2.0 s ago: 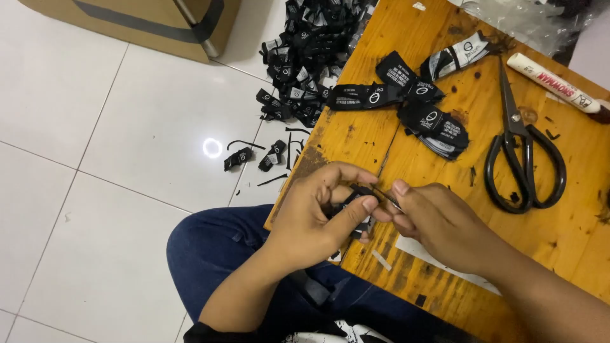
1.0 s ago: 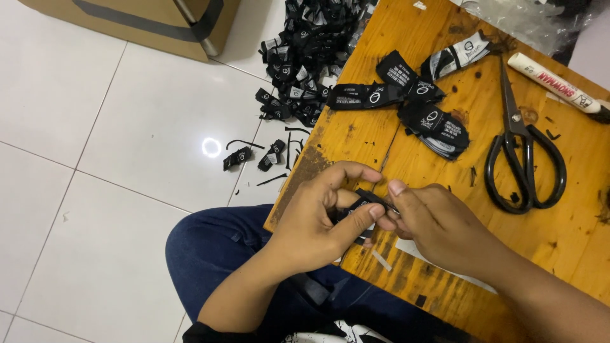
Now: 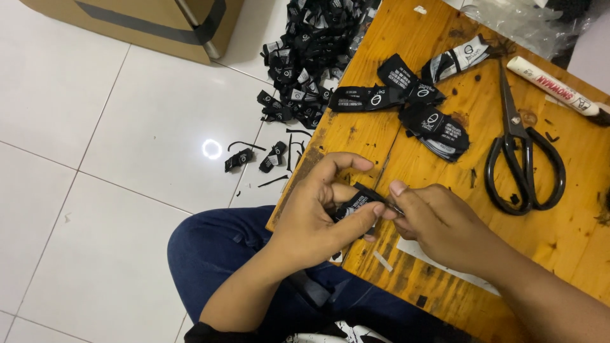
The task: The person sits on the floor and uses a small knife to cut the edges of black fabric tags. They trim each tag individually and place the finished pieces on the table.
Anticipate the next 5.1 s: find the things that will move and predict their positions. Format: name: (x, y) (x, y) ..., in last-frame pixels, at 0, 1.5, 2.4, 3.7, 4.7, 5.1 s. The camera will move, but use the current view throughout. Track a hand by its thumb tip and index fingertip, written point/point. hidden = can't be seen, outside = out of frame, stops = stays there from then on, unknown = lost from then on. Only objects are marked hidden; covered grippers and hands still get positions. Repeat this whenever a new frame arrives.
bunch of black fabric tags: (354, 206) (356, 207) (354, 205) (363, 214) (369, 210) (366, 205)
small black thread snips: (396, 209) (398, 210) (396, 205) (396, 213) (423, 213) (423, 227)
left hand: (378, 209)/(372, 172) (380, 212)/(373, 172) (379, 209)/(370, 167) (389, 224)/(380, 164) (361, 201)/(372, 154) (365, 197)/(364, 144)
right hand: (392, 186)/(420, 234) (392, 184)/(421, 237) (394, 183)/(427, 234) (390, 189)/(417, 242) (375, 238)/(376, 193) (382, 229)/(373, 216)

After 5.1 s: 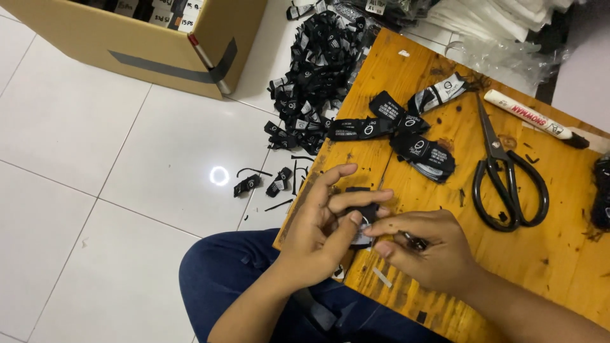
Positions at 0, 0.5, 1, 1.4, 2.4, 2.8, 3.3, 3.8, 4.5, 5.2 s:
bunch of black fabric tags: (361, 221) (370, 220) (369, 218) (372, 220) (367, 241) (370, 245) (370, 240) (365, 235) (356, 229) (355, 230)
small black thread snips: (414, 241) (428, 215) (429, 216) (430, 213) (434, 202) (428, 204) (431, 197) (432, 196) (390, 220) (387, 220)
left hand: (359, 214)/(356, 168) (374, 229)/(336, 154) (375, 232)/(328, 150) (383, 236)/(325, 151) (376, 233)/(370, 253) (391, 239)/(365, 263) (389, 235)/(391, 249) (381, 227)/(369, 251) (372, 218)/(373, 241) (371, 221)/(372, 242)
right hand: (377, 243)/(369, 232) (382, 225)/(388, 208) (382, 223)/(389, 205) (385, 218)/(388, 215) (411, 206)/(394, 216) (395, 209)/(386, 213) (407, 206)/(391, 214) (397, 212)/(393, 215) (393, 205)/(395, 248) (390, 208)/(408, 248)

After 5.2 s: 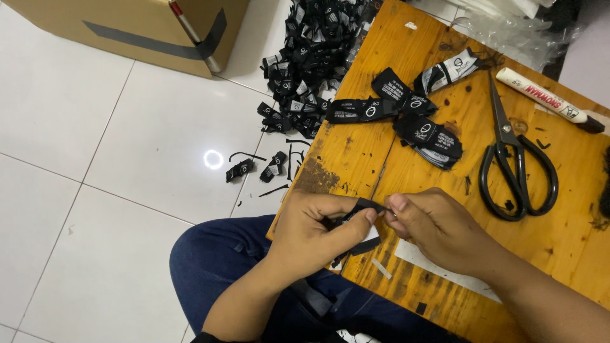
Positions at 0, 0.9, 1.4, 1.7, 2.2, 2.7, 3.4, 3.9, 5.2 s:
bunch of black fabric tags: (356, 223) (359, 227) (361, 226) (361, 226) (362, 227) (363, 227) (364, 229) (364, 221) (370, 215)
small black thread snips: (389, 211) (392, 217) (391, 219) (391, 218) (391, 217) (391, 219) (409, 196) (426, 219) (429, 191)
left hand: (373, 213)/(373, 235) (380, 220)/(385, 233) (383, 219)/(385, 235) (382, 219)/(385, 237) (384, 222)/(381, 242) (383, 222)/(386, 238) (385, 221)/(387, 236) (356, 201)/(387, 182) (377, 216)/(362, 151)
right hand: (392, 198)/(410, 240) (390, 201)/(411, 239) (389, 199)/(411, 240) (389, 198)/(413, 241) (390, 197)/(416, 240) (388, 200)/(415, 243) (425, 180)/(408, 226) (382, 234)/(380, 226) (387, 202)/(388, 198)

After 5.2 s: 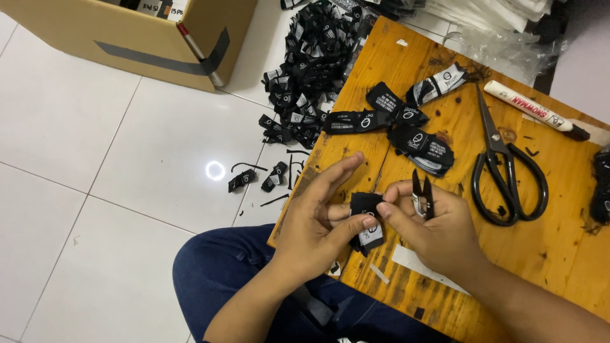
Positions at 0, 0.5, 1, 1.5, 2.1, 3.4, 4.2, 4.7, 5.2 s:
bunch of black fabric tags: (366, 220) (369, 221) (367, 221) (371, 221) (369, 219) (345, 210) stops
small black thread snips: (422, 197) (425, 203) (416, 212) (431, 207) (428, 209) (385, 214) stops
left hand: (372, 221)/(357, 159) (357, 208)/(358, 163) (356, 207)/(363, 175) (373, 217)/(382, 214) (370, 213)/(379, 207) (364, 205)/(371, 205) stops
right hand: (383, 208)/(383, 205) (379, 214)/(392, 203) (373, 218)/(376, 211) (383, 217)/(390, 195) (381, 219)/(384, 214) (391, 202)/(397, 244) stops

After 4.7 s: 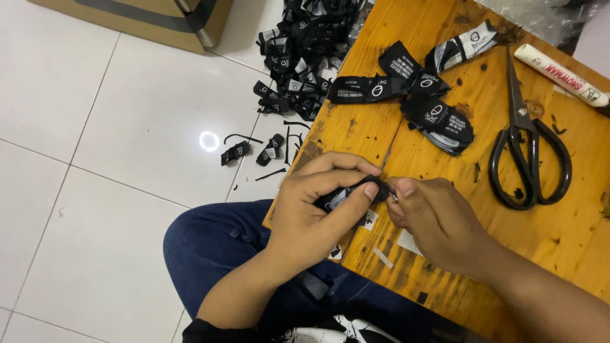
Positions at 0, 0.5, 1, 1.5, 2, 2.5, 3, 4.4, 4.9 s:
bunch of black fabric tags: (349, 194) (350, 195) (350, 195) (350, 195) (350, 195) (352, 196) (354, 197) (372, 188) (374, 186)
small black thread snips: (393, 195) (394, 194) (393, 195) (393, 195) (393, 193) (393, 195) (393, 197) (428, 203) (448, 178)
left hand: (374, 186)/(382, 186) (374, 186)/(381, 186) (374, 186)/(381, 186) (374, 187)/(381, 184) (373, 186)/(382, 183) (374, 188)/(381, 188) (377, 189)/(384, 191) (374, 191)/(373, 142) (377, 190)/(381, 176)
right hand: (398, 183)/(410, 229) (398, 180)/(410, 227) (397, 182)/(412, 228) (398, 180)/(413, 226) (398, 178)/(414, 225) (395, 179)/(413, 227) (396, 179)/(411, 225) (389, 211)/(389, 217) (394, 186)/(400, 182)

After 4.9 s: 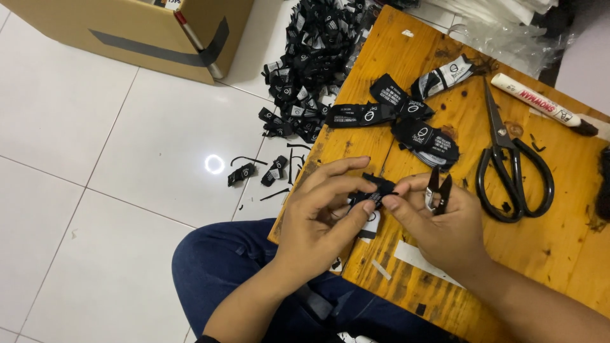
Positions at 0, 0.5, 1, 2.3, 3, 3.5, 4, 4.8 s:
bunch of black fabric tags: (370, 200) (372, 210) (365, 217) (348, 205) stops
small black thread snips: (437, 192) (446, 198) (445, 177) (389, 209) stops
left hand: (371, 203)/(374, 191) (377, 212)/(382, 205) (374, 214)/(376, 211) (368, 202)/(363, 197) stops
right hand: (389, 201)/(395, 197) (393, 209)/(402, 204) (412, 183)/(395, 194) (394, 194)/(400, 241) (392, 194)/(408, 239) (394, 193)/(410, 238) stops

